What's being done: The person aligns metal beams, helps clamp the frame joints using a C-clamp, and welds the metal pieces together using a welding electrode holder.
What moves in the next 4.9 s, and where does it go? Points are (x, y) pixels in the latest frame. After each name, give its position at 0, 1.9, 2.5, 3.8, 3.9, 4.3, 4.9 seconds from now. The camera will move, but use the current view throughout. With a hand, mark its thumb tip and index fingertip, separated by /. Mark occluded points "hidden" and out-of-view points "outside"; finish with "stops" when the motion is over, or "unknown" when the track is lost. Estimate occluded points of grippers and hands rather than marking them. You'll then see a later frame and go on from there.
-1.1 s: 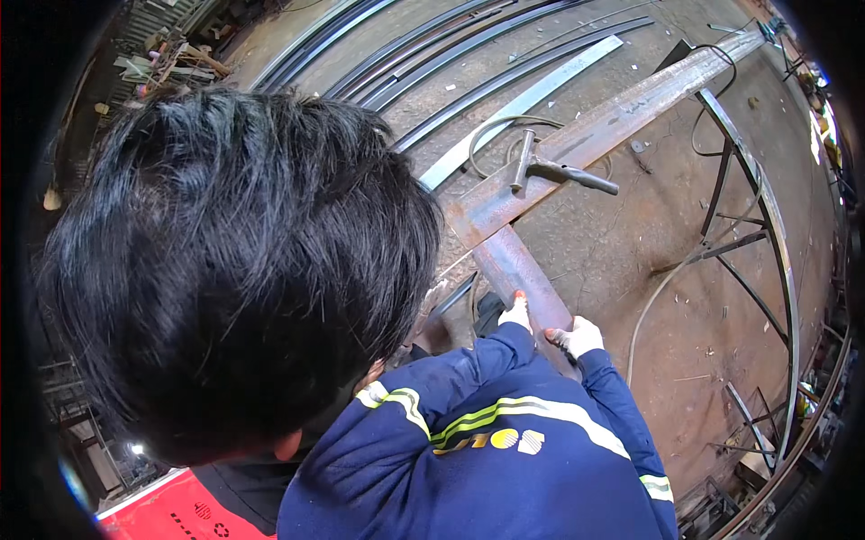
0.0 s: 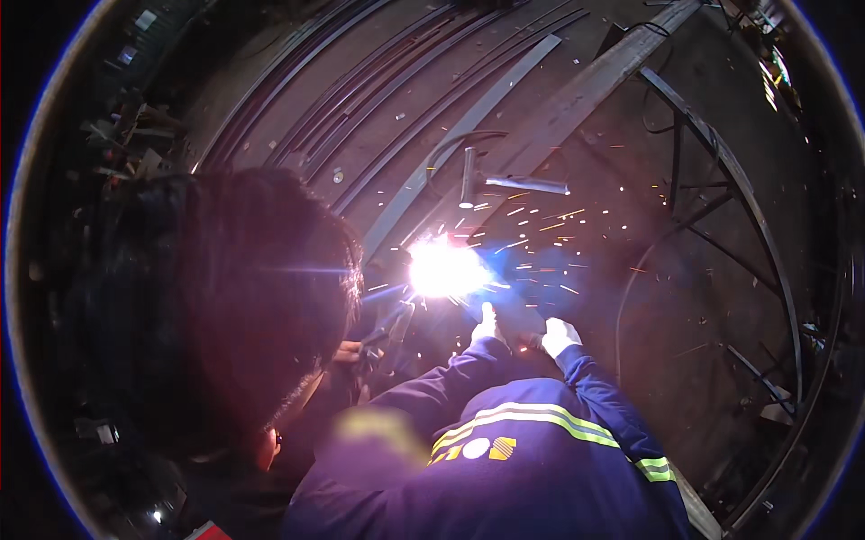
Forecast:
left hand: (483, 312)/(495, 314) (482, 307)/(502, 308) (485, 305)/(499, 311) (492, 308)/(496, 315) (481, 308)/(490, 312) (455, 293)/(461, 296) (449, 299)/(436, 283)

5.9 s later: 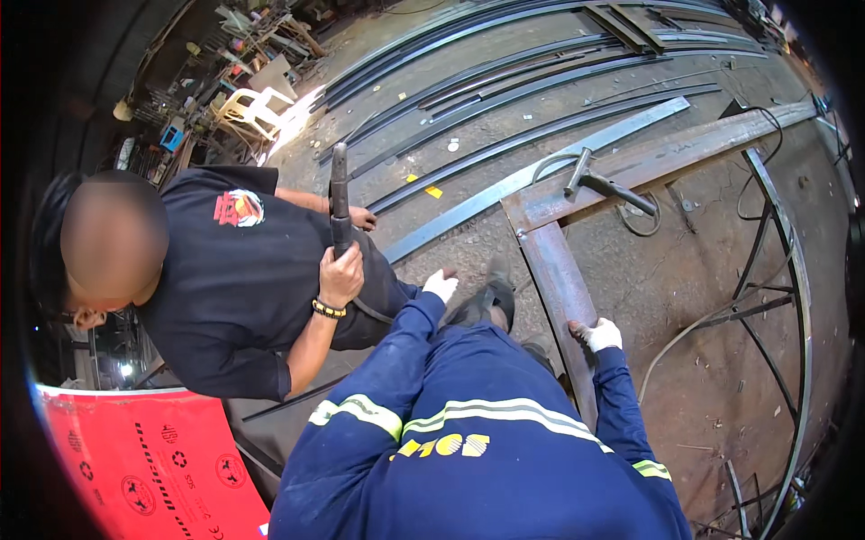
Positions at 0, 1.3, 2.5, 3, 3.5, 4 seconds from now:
left hand: (457, 280)/(457, 269) (544, 291)/(559, 279) (553, 309)/(571, 286) (531, 256)/(558, 235) (491, 186)/(510, 178) (452, 230)/(455, 225)
right hand: (574, 326)/(590, 333) (561, 308)/(580, 304) (563, 319)/(582, 319) (551, 301)/(584, 314) (471, 284)/(496, 291) (506, 284)/(545, 290)

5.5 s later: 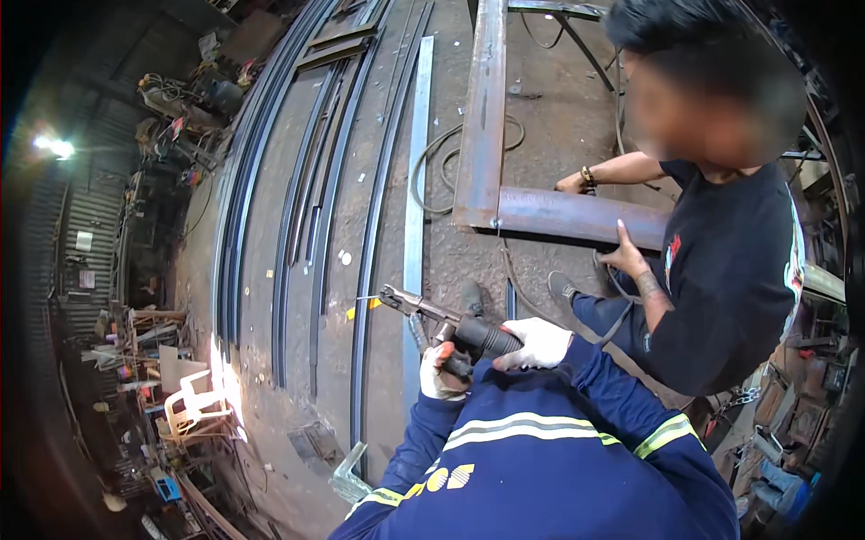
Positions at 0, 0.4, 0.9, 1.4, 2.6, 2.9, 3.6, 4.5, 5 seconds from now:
welding electrode holder with cable: (451, 327) (458, 338) (509, 310) (559, 315) (526, 324) (532, 319) (509, 318) (534, 234) (648, 223)
left hand: (437, 346)/(442, 347) (451, 358)/(454, 357) (448, 349)/(451, 326) (431, 299)/(440, 299) (406, 383)/(431, 372) (415, 362)/(442, 358) (521, 370)/(523, 343) (509, 259)/(519, 248) (460, 294)/(466, 286)
right hand: (495, 368)/(502, 350) (499, 387)/(506, 367) (502, 363)/(509, 343) (537, 370)/(538, 347) (557, 379)/(550, 361) (564, 376)/(556, 357) (546, 363)/(536, 345) (533, 289)/(549, 268) (641, 247)/(647, 241)

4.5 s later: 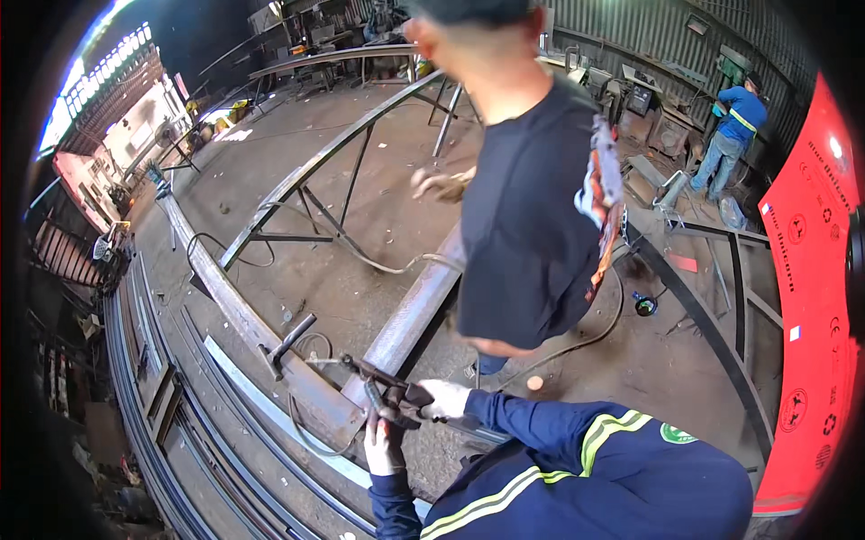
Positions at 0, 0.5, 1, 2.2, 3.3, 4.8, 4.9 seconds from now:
welding electrode holder with cable: (388, 387) (408, 289) (402, 259) (422, 272) (410, 286) (421, 261) (423, 263)
left hand: (389, 420)/(386, 408) (404, 467)/(403, 459) (439, 364)/(431, 360) (390, 289)/(390, 295) (410, 290)/(383, 306) (451, 283)/(443, 304) (452, 283)/(441, 304)
right hand: (422, 413)/(415, 392) (434, 309)/(433, 300) (412, 283)/(418, 275) (460, 307)/(460, 288) (596, 318)/(600, 318) (506, 147)/(499, 147) (507, 147)/(499, 147)

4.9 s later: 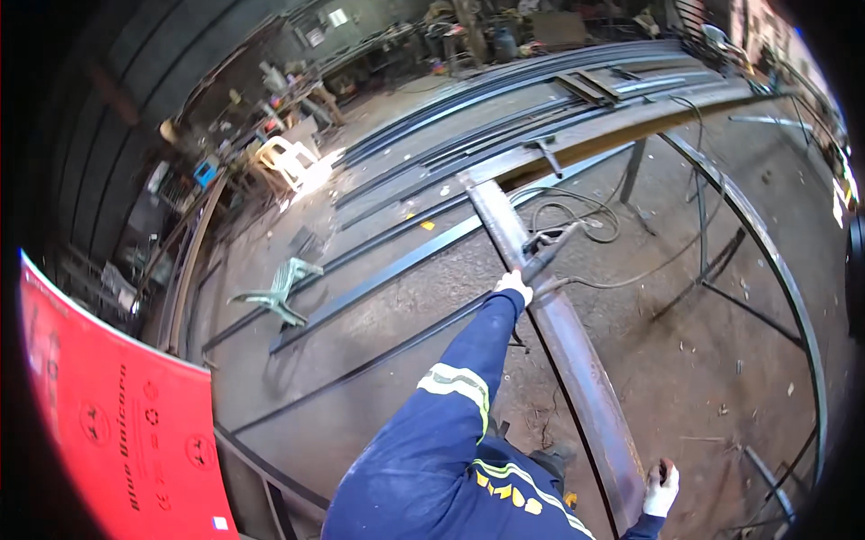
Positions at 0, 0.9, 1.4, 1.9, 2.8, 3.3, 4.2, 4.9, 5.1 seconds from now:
welding electrode holder with cable: (542, 254) (519, 254) (541, 248) (546, 272) (568, 299) (570, 270) (602, 343) (590, 345) (589, 351)
left hand: (527, 289)/(516, 273) (394, 374)/(384, 380) (511, 253)/(501, 235) (459, 224)/(479, 232) (477, 229)/(481, 229) (449, 218)/(452, 223) (470, 246)/(478, 243) (491, 249)/(502, 247) (511, 242)/(525, 243)
right hand: (657, 472)/(665, 462) (530, 350)/(554, 335) (528, 258)/(560, 256) (556, 266)/(572, 278) (568, 288)/(581, 299) (544, 267)/(576, 280) (578, 353)/(609, 362) (551, 363)/(574, 386) (511, 375)/(525, 406)

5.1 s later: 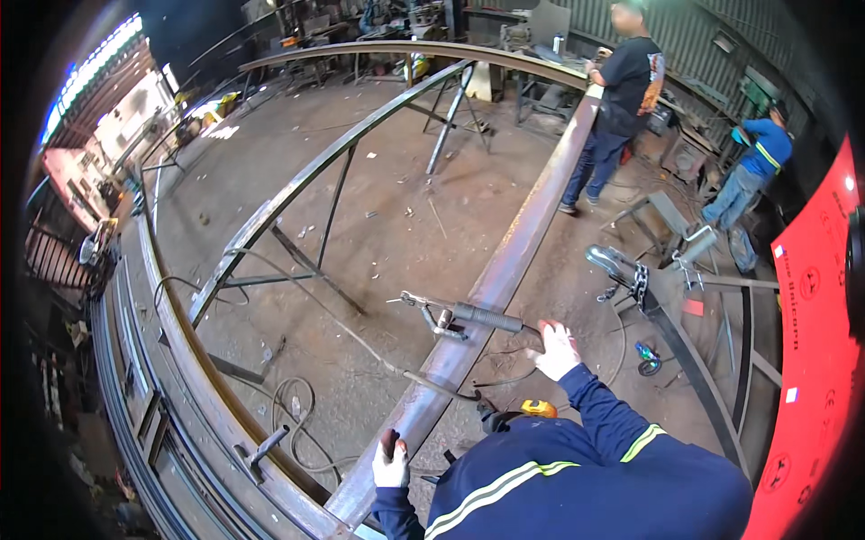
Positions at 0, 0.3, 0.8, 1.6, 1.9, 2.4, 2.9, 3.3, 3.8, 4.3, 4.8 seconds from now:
welding electrode holder with cable: (462, 313) (462, 313) (449, 317) (602, 72) (602, 69) (623, 67) (607, 62) (603, 48) (601, 34) (617, 27) hidden
left hand: (402, 442)/(390, 431) (431, 425)/(422, 411) (454, 411)/(452, 401) (522, 237)/(510, 244) (541, 188)/(525, 184) (554, 157)/(542, 151) (590, 160)/(586, 167) (557, 114)/(549, 119) (591, 99)/(586, 102) (575, 108)/(568, 99) (578, 128)/(559, 123)
right hand: (529, 354)/(544, 323) (568, 384)/(591, 355) (476, 325)/(485, 301) (609, 75)/(594, 80) (605, 68)/(601, 70) (621, 62)/(619, 61) (607, 54)/(606, 53) (606, 49)/(606, 46) (605, 34)/(609, 29) (592, 84)/(587, 87) (592, 89)/(591, 92)

